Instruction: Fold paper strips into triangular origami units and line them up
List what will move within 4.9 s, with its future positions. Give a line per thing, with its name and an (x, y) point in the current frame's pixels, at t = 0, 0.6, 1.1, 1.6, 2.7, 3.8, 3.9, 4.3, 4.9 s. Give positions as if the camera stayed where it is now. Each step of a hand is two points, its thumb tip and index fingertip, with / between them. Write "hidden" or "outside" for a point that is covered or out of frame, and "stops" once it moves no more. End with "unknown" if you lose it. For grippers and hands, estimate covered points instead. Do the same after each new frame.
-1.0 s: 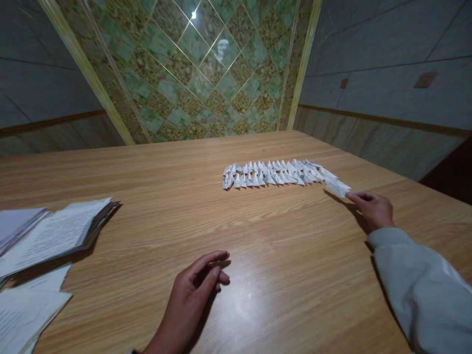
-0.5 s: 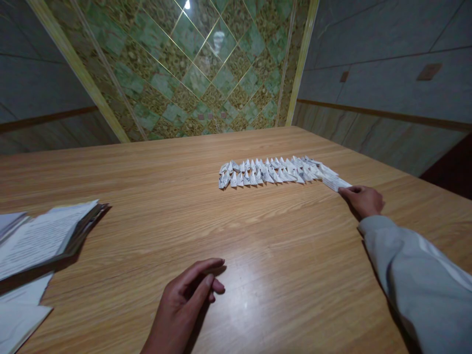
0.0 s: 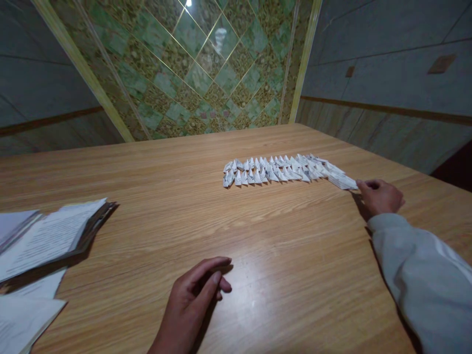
printed paper sheet: (52, 235) (52, 235) (52, 235) (52, 237) (90, 247) (225, 280) (227, 278) (232, 273) (231, 275)
left hand: (223, 272)/(229, 264) (137, 267)/(153, 255) (49, 258)/(47, 247) (37, 245)/(30, 254) (27, 252)/(27, 265) (214, 353)/(218, 295) (216, 353)/(232, 305) outside/(231, 297) (212, 345)/(229, 300)
right hand: (357, 181)/(361, 185) (231, 261)/(240, 273) (222, 272)/(231, 283) (222, 274)/(231, 284) (225, 269)/(230, 276) (240, 275)/(249, 284) (242, 273)/(248, 279) (246, 267)/(254, 272) (244, 269)/(253, 273)

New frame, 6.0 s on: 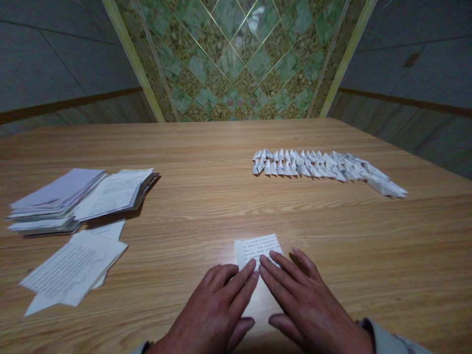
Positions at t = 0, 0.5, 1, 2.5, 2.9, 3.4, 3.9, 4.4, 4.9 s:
left hand: (243, 313)/(260, 277) (238, 327)/(248, 286) (248, 269)/(248, 276) (243, 260)/(245, 247) (241, 261)/(244, 241) (239, 260)/(245, 238) (240, 260)/(245, 241) (242, 260)/(248, 246) (244, 257)/(251, 250)
right hand: (265, 316)/(257, 273) (294, 305)/(277, 272) (278, 270)/(274, 268) (261, 274)/(268, 273) (262, 258)/(270, 270) (262, 259)/(271, 267) (261, 257)/(269, 266) (261, 254)/(267, 262) (260, 253)/(266, 259)

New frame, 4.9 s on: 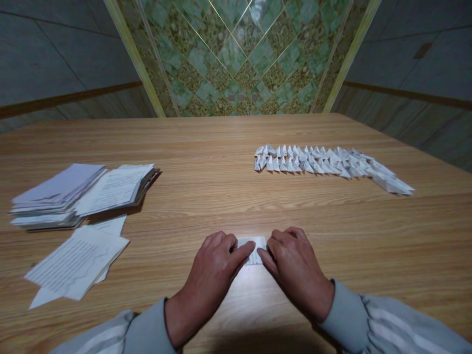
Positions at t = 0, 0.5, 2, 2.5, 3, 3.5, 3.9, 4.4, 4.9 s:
printed paper sheet: (252, 251) (252, 249) (250, 250) (251, 249) (263, 242) (260, 251) (258, 245) (252, 264) (254, 251)
left hand: (246, 253)/(252, 246) (246, 256)/(251, 248) (237, 290)/(244, 266) (234, 275)/(240, 267) (254, 251)/(268, 230) (257, 245)/(261, 243) (248, 256)/(258, 251) (249, 273)/(250, 278) (248, 272)/(248, 274)
right hand: (261, 249)/(268, 256) (258, 255)/(270, 253) (264, 257)/(274, 248) (268, 258)/(275, 247) (271, 249)/(276, 244) (271, 244)/(264, 247) (265, 246)/(262, 252) (273, 258)/(260, 260) (268, 268)/(263, 269)

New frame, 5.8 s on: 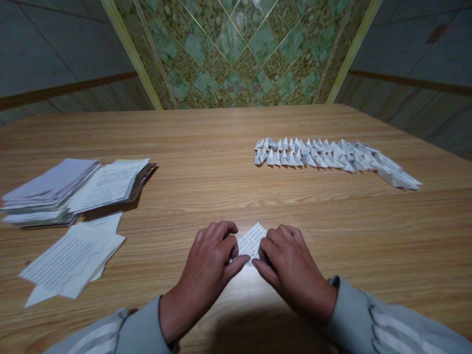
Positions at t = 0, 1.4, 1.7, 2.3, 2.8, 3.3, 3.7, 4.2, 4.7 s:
printed paper sheet: (251, 244) (255, 254) (255, 253) (253, 253) (254, 251) (255, 252) (255, 251) (258, 243) (255, 235)
left hand: (243, 256)/(235, 258) (260, 313)/(264, 275) (257, 324)/(263, 275) (253, 325)/(265, 275) (260, 329)/(264, 275) (256, 328)/(267, 275) (257, 322)/(267, 273) (256, 294)/(270, 266) (268, 247)/(272, 238)
right hand: (255, 259)/(262, 259) (270, 263)/(273, 265) (264, 254)/(270, 250) (260, 254)/(268, 249) (274, 281)/(255, 267) (286, 280)/(269, 254) (275, 249)/(266, 241) (266, 244)/(267, 238) (265, 232)/(261, 224)

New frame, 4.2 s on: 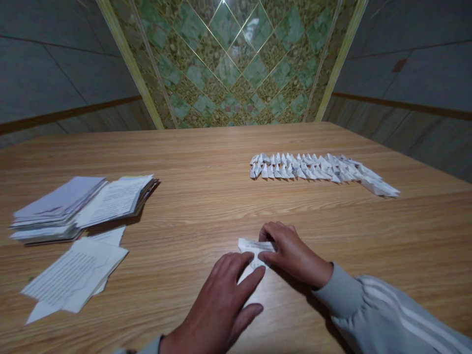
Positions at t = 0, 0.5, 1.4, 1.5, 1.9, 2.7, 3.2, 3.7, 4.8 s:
printed paper sheet: (255, 252) (251, 243) (250, 248) (249, 249) (246, 250) (245, 241) (256, 253) (262, 262) (263, 261)
left hand: (254, 303)/(267, 273) (263, 253)/(267, 245) (263, 258)/(269, 257) (261, 256)/(268, 259) (255, 248)/(265, 258) (245, 236)/(254, 253) (240, 246)/(230, 244) (257, 262)/(254, 254) (255, 269)/(260, 261)
right hand: (263, 253)/(263, 247) (261, 240)/(257, 232) (258, 243)/(258, 238) (257, 243)/(259, 240) (252, 248)/(252, 247) (254, 246)/(250, 228) (263, 247)/(261, 249) (263, 251)/(262, 250) (272, 263)/(260, 258)

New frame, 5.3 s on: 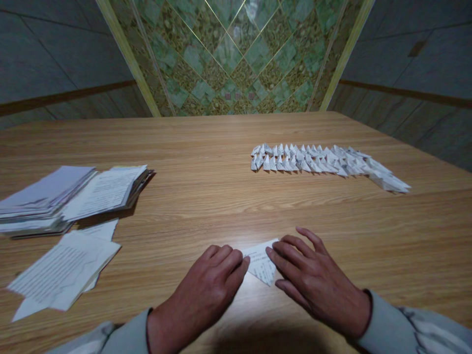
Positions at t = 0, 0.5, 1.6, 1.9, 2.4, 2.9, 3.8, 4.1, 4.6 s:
printed paper sheet: (262, 262) (266, 261) (259, 261) (258, 262) (258, 264) (257, 246) stops
left hand: (244, 274)/(250, 265) (255, 277)/(262, 265) (248, 262)/(254, 250) (247, 264)/(250, 255) (248, 266)/(254, 254) (249, 255)/(249, 263) (245, 254)/(242, 259) (245, 252)/(239, 257) (244, 252)/(237, 254)
right hand: (276, 279)/(266, 255) (272, 277)/(269, 260) (266, 263)/(266, 246) (266, 263)/(263, 247) (263, 263)/(258, 250) (261, 245)/(267, 253) (272, 248)/(274, 255) (271, 249)/(275, 255) (269, 251)/(276, 251)

